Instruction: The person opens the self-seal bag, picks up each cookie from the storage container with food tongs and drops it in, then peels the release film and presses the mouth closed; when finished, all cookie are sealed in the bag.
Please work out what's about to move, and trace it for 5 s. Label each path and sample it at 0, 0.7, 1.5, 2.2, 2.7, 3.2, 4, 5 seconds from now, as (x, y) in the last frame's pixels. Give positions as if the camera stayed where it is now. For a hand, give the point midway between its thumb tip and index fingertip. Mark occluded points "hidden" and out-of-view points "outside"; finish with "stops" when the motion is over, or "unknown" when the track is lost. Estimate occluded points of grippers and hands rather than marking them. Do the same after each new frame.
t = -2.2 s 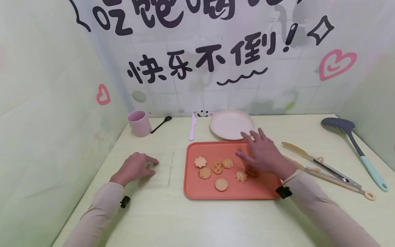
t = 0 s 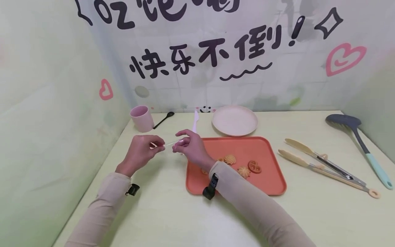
clear self-seal plastic bag: (169, 146) (154, 136) (155, 147) (157, 123) (161, 129) (172, 134) (176, 139) (165, 147)
left hand: (164, 147) (151, 132) (160, 142) (148, 124) (154, 123) (158, 126) (174, 132) (160, 145)
right hand: (173, 142) (162, 132) (166, 157) (185, 136) (182, 129) (191, 125) (199, 127) (278, 149)

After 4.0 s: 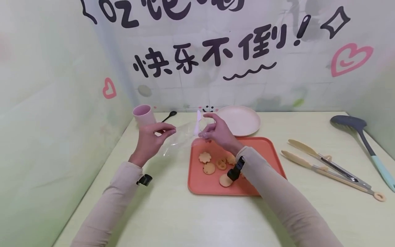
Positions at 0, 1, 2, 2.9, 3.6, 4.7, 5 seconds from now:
clear self-seal plastic bag: (178, 139) (167, 146) (169, 152) (173, 152) stops
beige food tongs: (327, 167) (327, 167) (300, 148) (234, 151) (218, 146) (185, 149) (211, 151)
pale flower-shaped cookie: (205, 157) (205, 157) (205, 157) (204, 156) (187, 149) (159, 153) (159, 154)
left hand: (176, 131) (162, 144) (160, 149) (164, 147) stops
right hand: (201, 126) (281, 150) (295, 153) (233, 155) (215, 151) (186, 153) (207, 157)

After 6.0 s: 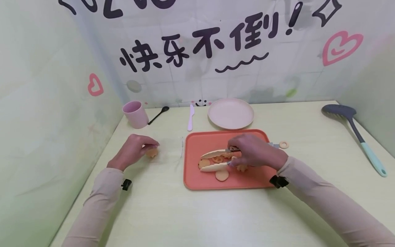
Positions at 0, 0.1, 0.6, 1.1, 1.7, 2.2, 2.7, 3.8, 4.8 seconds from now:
beige food tongs: (231, 156) (231, 156) (216, 147) (190, 147) (194, 147) (227, 150) (248, 152) (215, 143) (194, 147)
round cookie with dark specks: (204, 163) (204, 163) (187, 150) (167, 149) (165, 152) (165, 152) (165, 152) (165, 152) hidden
golden pretzel cookie: (218, 159) (218, 159) (218, 159) (218, 159) (218, 159) (218, 159) (218, 159) (185, 146) (164, 151)
right hand: (231, 161) (231, 161) (213, 152) (189, 152) (191, 151) (223, 154) (247, 154) (214, 148) (193, 150)

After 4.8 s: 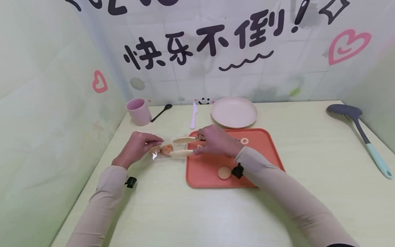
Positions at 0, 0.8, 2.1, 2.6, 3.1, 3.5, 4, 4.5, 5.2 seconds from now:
beige food tongs: (197, 145) (260, 152) (214, 144) (193, 146) (200, 145) (223, 154) (262, 171) (254, 167) (215, 145)
round swirl cookie: (230, 152) (230, 152) (184, 146) (167, 149) stops
plain round cookie: (224, 172) (224, 172) (224, 172) (224, 172) (224, 172) (224, 172) (224, 172) (218, 166) (185, 147)
right hand: (196, 148) (259, 156) (210, 148) (191, 150) (199, 149) (220, 158) (259, 174) (252, 170) (212, 150)

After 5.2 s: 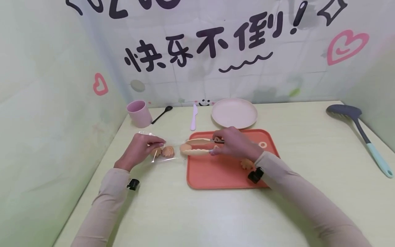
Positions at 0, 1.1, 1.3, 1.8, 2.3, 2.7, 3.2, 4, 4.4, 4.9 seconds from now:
beige food tongs: (216, 146) (183, 145) (185, 146) (230, 147) (280, 156) (281, 153) (266, 149) (206, 146) (200, 145) (188, 145)
plain round cookie: (186, 148) (155, 149) (155, 151) hidden hidden hidden hidden hidden hidden hidden
ridged star cookie: (246, 164) (246, 164) (246, 164) (246, 164) (246, 164) (248, 163) (234, 158) (178, 148) (173, 147) (162, 148)
right hand: (212, 150) (183, 149) (187, 148) (228, 151) (276, 160) (279, 160) (265, 155) (204, 149) (198, 148) (187, 148)

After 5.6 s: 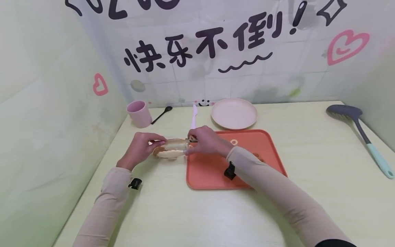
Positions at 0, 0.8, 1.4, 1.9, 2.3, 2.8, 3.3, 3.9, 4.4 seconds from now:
beige food tongs: (188, 146) (254, 148) (294, 159) (290, 158) (261, 148) (214, 147) (193, 147) (186, 144) (180, 145)
dark brown pretzel cookie: (257, 159) (257, 159) (257, 159) (254, 156) (229, 148) (184, 149) (166, 148) (160, 148) (155, 148)
left hand: (165, 143) (147, 139) (153, 145) (155, 145) (155, 145) (156, 143) stops
right hand: (188, 149) (252, 152) (292, 163) (289, 162) (260, 152) (212, 150) (191, 149) (186, 146) (180, 147)

